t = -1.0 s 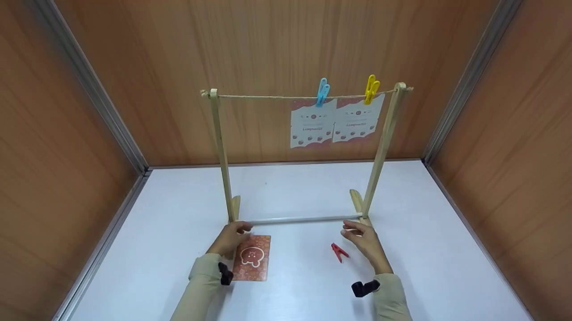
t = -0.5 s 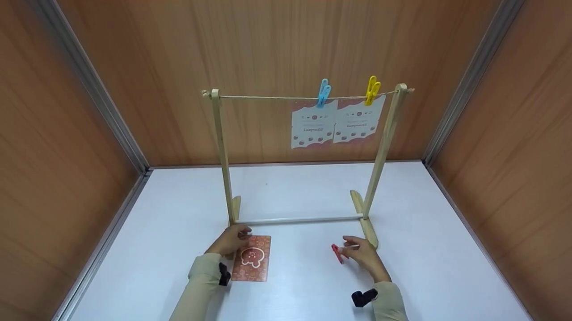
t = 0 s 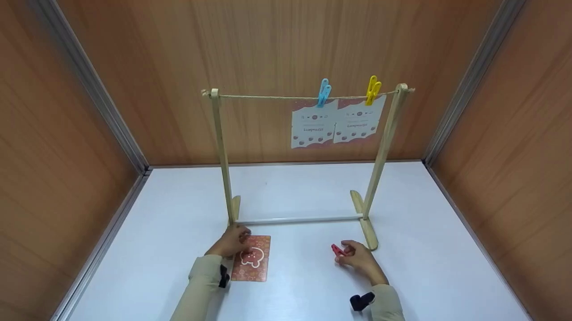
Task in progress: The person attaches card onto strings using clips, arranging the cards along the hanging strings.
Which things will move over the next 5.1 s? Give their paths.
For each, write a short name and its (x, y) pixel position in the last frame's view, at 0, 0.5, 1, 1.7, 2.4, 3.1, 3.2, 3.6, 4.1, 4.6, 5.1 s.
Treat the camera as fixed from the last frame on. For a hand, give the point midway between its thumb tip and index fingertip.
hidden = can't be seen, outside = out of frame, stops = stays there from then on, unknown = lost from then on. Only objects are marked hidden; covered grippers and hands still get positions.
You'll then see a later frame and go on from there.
red bear card: (251, 259) (251, 259) (251, 259) (252, 258) (252, 259) (252, 261) (253, 261) (252, 261) (253, 258) (255, 249) (257, 237)
red clothespin: (339, 251) (338, 251) (339, 252) (339, 251) (338, 252) (338, 251) (338, 252) (339, 250) (333, 246) (329, 241) (324, 235)
left hand: (249, 241) (248, 242) (248, 242) (247, 243) (246, 244) (247, 245) (247, 246) (246, 244) (244, 235) (244, 228) (242, 216)
right hand: (336, 253) (334, 256) (334, 258) (334, 259) (334, 259) (336, 255) (336, 255) (337, 253) (332, 247) (329, 235) (323, 230)

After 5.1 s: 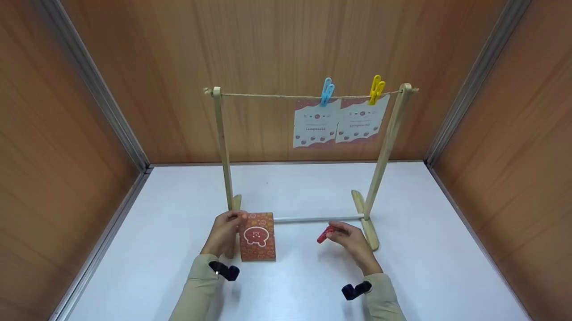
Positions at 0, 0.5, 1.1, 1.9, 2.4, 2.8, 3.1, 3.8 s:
red bear card: (257, 236) (257, 219) (259, 197) (263, 165) (264, 152) (266, 141) (266, 136) (266, 130)
red clothespin: (325, 235) (316, 226) (306, 201) (300, 165) (294, 140) (290, 119) (290, 106) (285, 94)
left hand: (243, 215) (237, 200) (238, 178) (240, 146) (241, 132) (242, 119) (242, 113) (243, 107)
right hand: (324, 230) (313, 222) (302, 196) (296, 159) (293, 135) (290, 112) (291, 99) (286, 86)

